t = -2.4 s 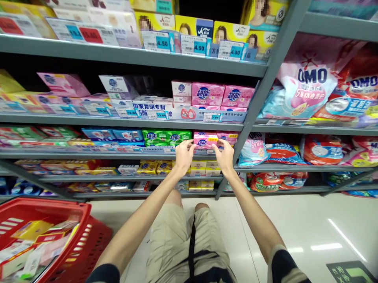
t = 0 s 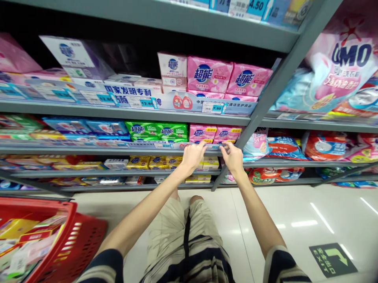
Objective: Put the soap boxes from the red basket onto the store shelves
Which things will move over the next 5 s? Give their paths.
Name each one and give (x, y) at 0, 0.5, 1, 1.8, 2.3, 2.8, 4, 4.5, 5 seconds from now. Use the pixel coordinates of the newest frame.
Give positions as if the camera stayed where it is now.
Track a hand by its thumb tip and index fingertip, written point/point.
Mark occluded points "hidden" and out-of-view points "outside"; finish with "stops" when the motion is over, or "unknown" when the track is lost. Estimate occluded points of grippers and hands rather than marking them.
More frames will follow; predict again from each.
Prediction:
left hand: (206, 147)/(204, 144) (206, 145)/(205, 144) (204, 147)/(204, 143) (202, 141)/(206, 132) (203, 134)/(203, 126) (202, 134)/(202, 126) (43, 251)/(23, 250) (6, 274)/outside (51, 237)/(45, 234)
right hand: (221, 146)/(221, 144) (221, 145)/(221, 145) (223, 149)/(223, 144) (225, 142)/(224, 133) (223, 131)/(220, 130) (223, 132)/(220, 129) (225, 224)/(223, 223) unknown

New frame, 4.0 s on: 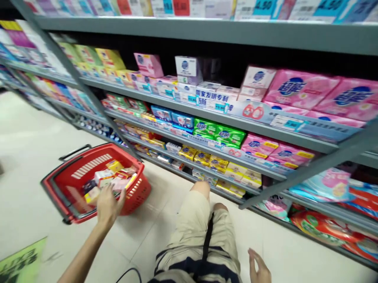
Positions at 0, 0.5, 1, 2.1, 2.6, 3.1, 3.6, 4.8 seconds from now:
white and pale pink soap box: hidden hidden (116, 180) (153, 189) (175, 214) (163, 192) (80, 95) hidden
left hand: (127, 187)/(119, 182) (109, 190)/(105, 192) (128, 181)/(126, 177) (143, 187)/(154, 189) (166, 224)/(168, 209) (148, 196)/(156, 182) (15, 58)/(111, 126) unknown

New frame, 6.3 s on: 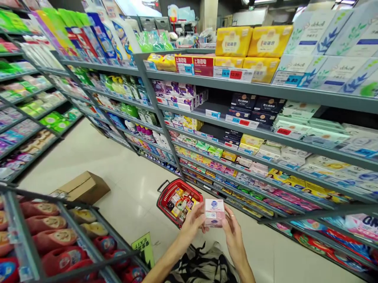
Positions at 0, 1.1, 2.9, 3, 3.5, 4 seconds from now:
white and pale pink soap box: (214, 212) (185, 210) (223, 228) (223, 222) (240, 219) (259, 221)
left hand: (204, 213)/(206, 202) (175, 208)/(186, 200) (219, 226)/(218, 216) (217, 223)/(217, 214) (235, 221)/(232, 213) (256, 221)/(251, 218)
right hand: (223, 218)/(222, 204) (186, 223)/(198, 208) (230, 236)/(233, 218) (230, 232)/(232, 215) (249, 227)/(247, 216) (268, 226)/(266, 216)

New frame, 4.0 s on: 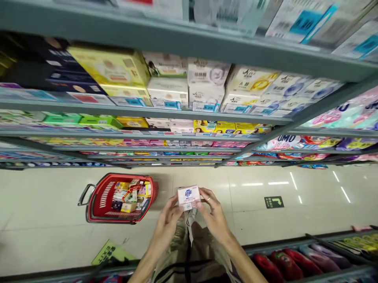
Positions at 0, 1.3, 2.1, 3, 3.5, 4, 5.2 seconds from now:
white and pale pink soap box: (189, 197) (196, 146) (197, 144) stops
left hand: (183, 203)/(183, 195) (194, 150)/(192, 142) (192, 145)/(193, 143) (191, 142)/(193, 142) (184, 148)/(185, 147) stops
right hand: (198, 202)/(196, 188) (202, 151)/(200, 145) (202, 146)/(201, 144) (202, 143)/(200, 143) (202, 149)/(202, 147) (199, 148)/(201, 147) (198, 148)/(201, 147)

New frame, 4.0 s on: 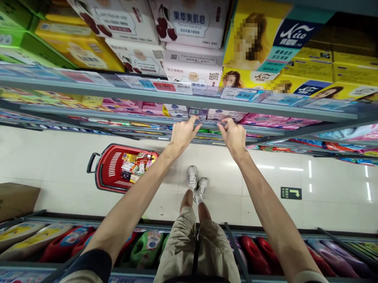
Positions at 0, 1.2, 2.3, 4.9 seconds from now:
left hand: (200, 125)/(197, 119) (199, 123)/(196, 118) (233, 130)/(232, 121) (215, 107)/(211, 101)
right hand: (219, 125)/(222, 122) (219, 124)/(222, 123) (243, 125)/(243, 119) (231, 129)/(231, 119)

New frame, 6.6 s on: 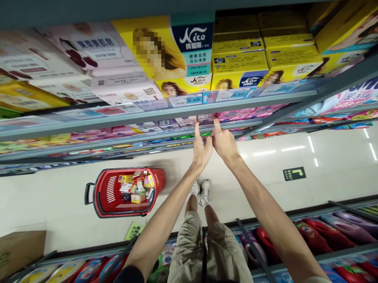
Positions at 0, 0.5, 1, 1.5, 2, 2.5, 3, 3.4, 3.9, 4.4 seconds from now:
right hand: (215, 132)/(216, 115) (214, 136)/(213, 119) (213, 135)/(210, 116) (212, 134)/(209, 112) (210, 134)/(208, 112) (209, 134)/(207, 114) (212, 135)/(215, 114) (208, 135)/(214, 115) stops

